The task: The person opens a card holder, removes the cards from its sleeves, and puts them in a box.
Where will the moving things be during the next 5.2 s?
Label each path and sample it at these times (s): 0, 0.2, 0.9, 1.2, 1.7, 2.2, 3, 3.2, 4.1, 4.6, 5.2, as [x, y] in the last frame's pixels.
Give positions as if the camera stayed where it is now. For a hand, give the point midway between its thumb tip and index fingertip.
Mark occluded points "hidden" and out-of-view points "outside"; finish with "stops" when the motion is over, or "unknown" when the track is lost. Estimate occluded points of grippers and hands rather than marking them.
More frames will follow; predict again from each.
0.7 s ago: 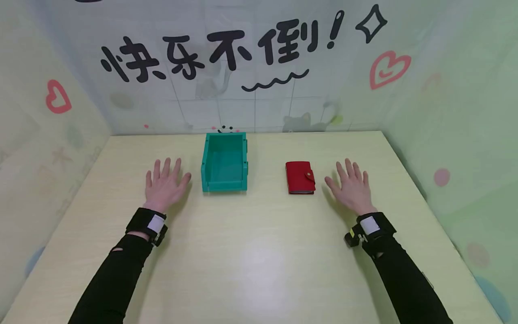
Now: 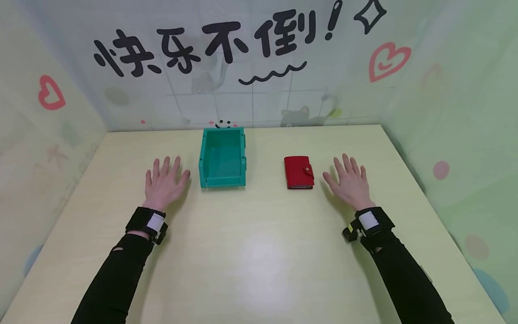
red card holder: [299, 172] [299, 172] [299, 172] [299, 173] [297, 179] [289, 196] [267, 213] stops

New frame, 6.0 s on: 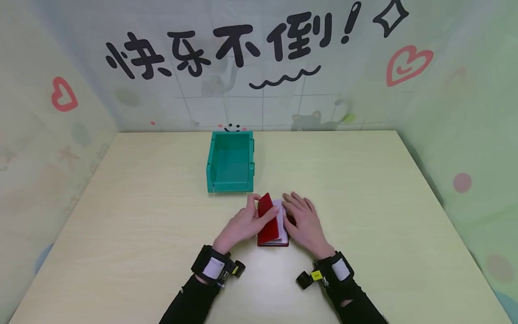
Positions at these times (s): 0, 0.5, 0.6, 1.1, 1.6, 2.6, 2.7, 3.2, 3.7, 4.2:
left hand: [266, 204] [261, 203] [259, 202] [255, 206] [252, 205] [252, 216] [251, 217] [244, 222] [240, 224] [234, 212]
right hand: [277, 205] [278, 203] [277, 204] [277, 207] [279, 203] [257, 218] [257, 219] [264, 213] [258, 212] [255, 213]

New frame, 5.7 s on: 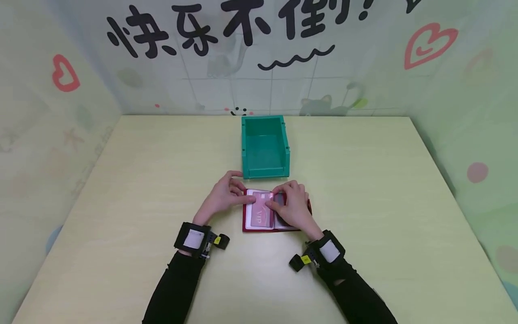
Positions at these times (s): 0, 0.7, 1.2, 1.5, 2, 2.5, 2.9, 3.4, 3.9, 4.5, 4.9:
red VIP card: [261, 210] [262, 212] [263, 212] [264, 212] [271, 212] [280, 208] [286, 186] [275, 154] [265, 155] [262, 160] [262, 161]
left hand: [245, 183] [246, 192] [246, 193] [246, 193] [246, 193] [247, 194] stops
right hand: [266, 197] [265, 198] [269, 197] [271, 196] [276, 195] [283, 191] [286, 170] [274, 139] [263, 143] [260, 151] [259, 149]

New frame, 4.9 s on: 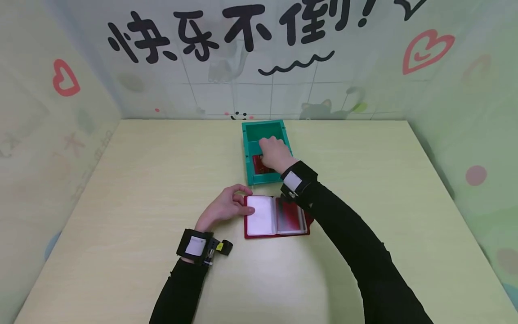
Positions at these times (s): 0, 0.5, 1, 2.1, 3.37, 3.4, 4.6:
left hand: [250, 201] [251, 202] [270, 208] [274, 203] [250, 203] [250, 203] [246, 208]
right hand: [259, 153] [268, 164] [285, 196] [291, 194] [268, 207] [267, 207] [264, 213]

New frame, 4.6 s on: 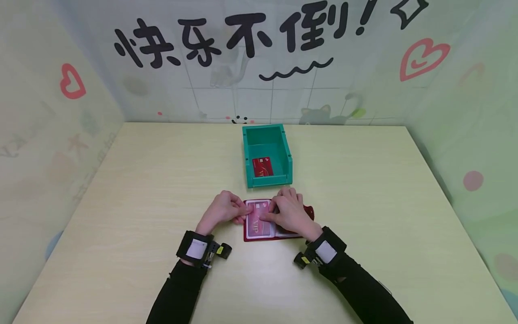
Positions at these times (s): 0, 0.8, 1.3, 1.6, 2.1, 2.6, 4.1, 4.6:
red VIP card: [259, 220] [260, 220] [260, 220] [261, 220] [263, 218] [270, 217] [264, 161] [264, 164]
right hand: [263, 215] [262, 212] [266, 206] [265, 204] [268, 204] [273, 208] [262, 149] [259, 156]

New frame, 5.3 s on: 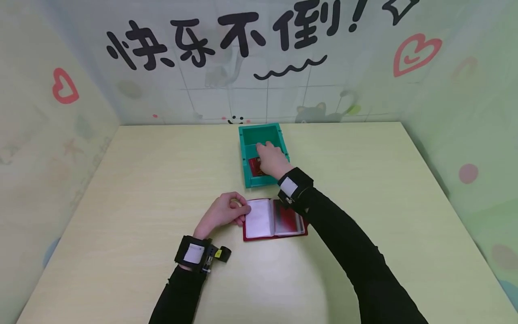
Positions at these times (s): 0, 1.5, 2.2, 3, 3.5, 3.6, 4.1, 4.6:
left hand: [246, 206] [276, 200] [273, 197] [264, 194] [249, 202] [248, 203] [246, 209] [246, 212]
right hand: [256, 157] [289, 200] [289, 199] [289, 199] [287, 199] [285, 200] [263, 207] [260, 211]

